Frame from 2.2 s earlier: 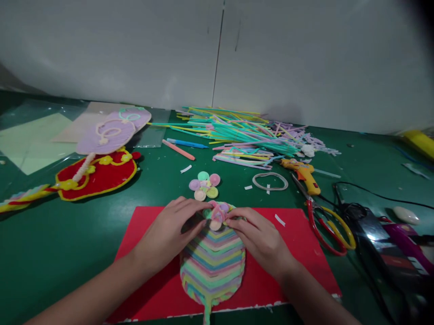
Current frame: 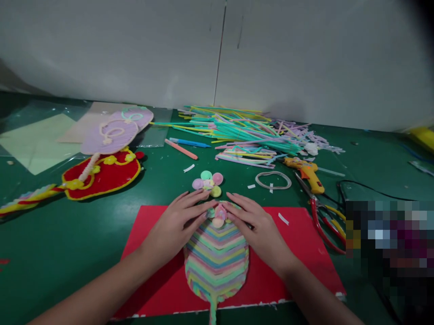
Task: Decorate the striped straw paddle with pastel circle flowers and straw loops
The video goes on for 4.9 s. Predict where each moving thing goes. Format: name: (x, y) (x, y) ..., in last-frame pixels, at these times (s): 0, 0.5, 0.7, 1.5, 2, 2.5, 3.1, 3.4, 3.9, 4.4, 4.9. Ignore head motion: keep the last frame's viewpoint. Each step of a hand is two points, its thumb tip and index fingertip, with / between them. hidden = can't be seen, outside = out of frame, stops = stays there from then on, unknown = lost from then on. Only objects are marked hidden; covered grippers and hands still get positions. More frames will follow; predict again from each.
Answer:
left hand: (207, 215)/(219, 202) (208, 217)/(218, 207) (208, 217)/(218, 207) (220, 267)/(234, 224) (207, 254)/(226, 225) (207, 243)/(226, 228) (193, 185)/(201, 180) (199, 195)/(206, 189) (205, 199)/(198, 205) (215, 208)/(202, 211) (202, 195)/(194, 206)
right hand: (232, 217)/(222, 204) (232, 218)/(221, 207) (232, 218)/(221, 207) (238, 217)/(223, 207) (232, 217)/(221, 207) (231, 217)/(222, 207) (279, 220)/(279, 215) (280, 200)/(283, 202) (286, 179)/(278, 191) (270, 184)/(263, 192) (288, 194)/(268, 192)

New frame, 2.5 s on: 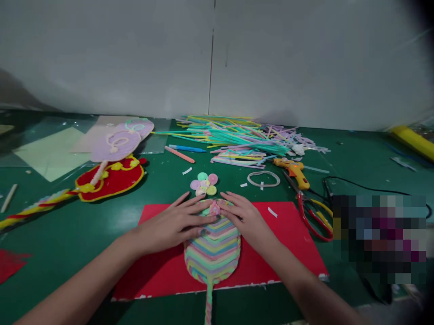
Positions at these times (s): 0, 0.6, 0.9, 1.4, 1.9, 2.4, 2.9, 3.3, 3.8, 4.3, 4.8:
striped pastel paddle: (213, 244) (213, 244) (213, 244) (213, 244) (213, 244) (215, 238) (235, 210) (230, 205) (212, 216) (218, 229) (219, 235)
pastel circle flower: (215, 209) (215, 210) (215, 210) (215, 210) (215, 210) (213, 204) (232, 180) hidden hidden hidden hidden
left hand: (203, 233)/(220, 220) (190, 183)/(197, 179) (195, 192)/(201, 188) (201, 196)/(196, 202) (210, 204)/(199, 207) (198, 192)/(191, 202) (175, 178)/(196, 178) (181, 181)/(211, 183) (200, 196)/(210, 191) (205, 202)/(212, 199) (211, 208)/(217, 192)
right hand: (224, 212)/(216, 203) (266, 213)/(268, 209) (266, 194)/(270, 197) (271, 176)/(266, 187) (258, 182)/(253, 190) (269, 187)/(255, 188) (240, 228)/(236, 212) (238, 240)/(238, 205) (198, 256)/(209, 214) (243, 194)/(238, 191) (238, 204)/(234, 191)

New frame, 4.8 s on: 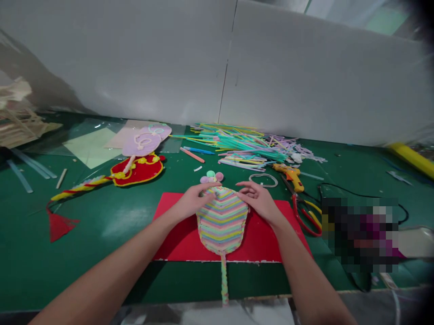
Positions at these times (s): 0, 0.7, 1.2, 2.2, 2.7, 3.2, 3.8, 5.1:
thin white tape roll: (263, 180) (263, 180) (261, 173) (238, 180) (237, 183) (237, 187) (241, 179) (253, 188)
left hand: (218, 195)/(222, 185) (191, 174)/(196, 172) (198, 176)/(201, 173) (229, 189)/(228, 173) (228, 189)/(227, 179) (228, 193)/(226, 179) (230, 195)/(228, 175) (235, 204)/(239, 195)
right hand: (240, 194)/(237, 186) (259, 184)/(261, 185) (263, 175)/(264, 175) (237, 191)/(234, 188) (236, 195)/(232, 193) (236, 196)/(233, 194) (242, 191)/(236, 184) (256, 182)/(250, 184)

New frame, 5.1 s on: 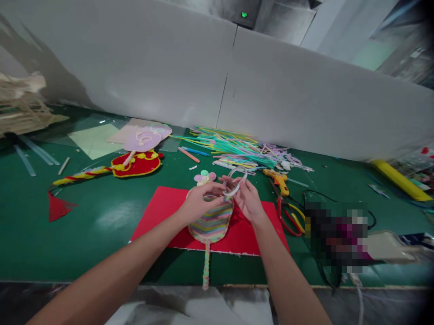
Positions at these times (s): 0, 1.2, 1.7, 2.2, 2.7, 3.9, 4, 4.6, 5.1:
thin white tape roll: (236, 182) (236, 182) (236, 182) (236, 182) (237, 182) (242, 185) (242, 188) (238, 184) (236, 186)
left hand: (222, 199)/(226, 191) (219, 200)/(224, 192) (215, 197)/(224, 192) (215, 197)/(224, 192) (217, 197)/(224, 191) (213, 185)/(213, 186) (207, 180)/(208, 179) (210, 183)/(214, 175) (213, 185)/(214, 181)
right hand: (241, 180)/(236, 181) (238, 182)/(234, 184) (239, 182)/(234, 184) (239, 182)/(234, 185) (240, 182)/(235, 185) (257, 176)/(248, 193) (259, 175)/(249, 198) (250, 182)/(241, 183) (248, 183)/(244, 190)

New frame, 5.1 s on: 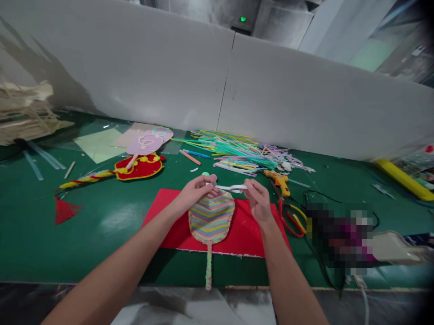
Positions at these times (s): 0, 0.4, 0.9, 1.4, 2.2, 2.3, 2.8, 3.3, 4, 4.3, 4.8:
thin white tape roll: (237, 188) (232, 188) (229, 196) (224, 192) (225, 185) (225, 185) (225, 185) (226, 185) (227, 189) (250, 186) (254, 192)
short white tape strip: hidden hidden hidden hidden hidden hidden hidden hidden hidden (211, 180) (220, 188)
left hand: (214, 187)/(215, 183) (213, 189)/(214, 184) (215, 194)/(217, 194) (216, 195)/(215, 195) (215, 194)/(217, 194) (215, 193)/(217, 193) (215, 194)/(218, 192) (215, 193)/(217, 192) (214, 190)/(218, 190) (206, 178)/(216, 182) (214, 185)/(225, 191)
right hand: (248, 184)/(244, 192) (244, 186)/(239, 193) (223, 196)/(229, 202) (223, 196)/(219, 193) (221, 194)/(221, 195) (221, 194)/(221, 193) (223, 193)/(219, 191) (221, 194)/(218, 194) (226, 188)/(224, 190) (248, 182)/(249, 179) (226, 190)/(226, 190)

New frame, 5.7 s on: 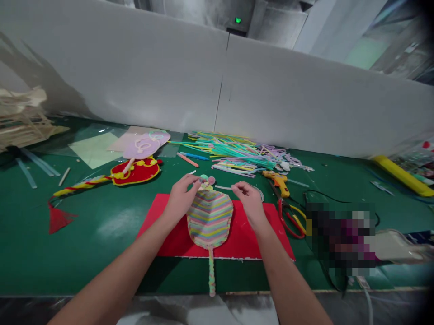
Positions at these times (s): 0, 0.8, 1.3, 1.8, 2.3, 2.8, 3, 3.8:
short white tape strip: (224, 188) (213, 191) (212, 195) (210, 196) (210, 197) (211, 198) (212, 197) (208, 198)
left hand: (201, 182)/(205, 182) (203, 192)/(204, 193) (202, 193)/(204, 195) (202, 195)/(203, 198) (202, 197)/(201, 200) (201, 194)/(202, 187) (204, 196)/(204, 186) (207, 198)/(206, 190)
right hand: (233, 187)/(234, 189) (221, 190)/(221, 193) (221, 191)/(221, 195) (219, 193)/(219, 196) (218, 195)/(218, 197) (220, 193)/(224, 188) (219, 191)/(222, 186) (213, 196)/(216, 188)

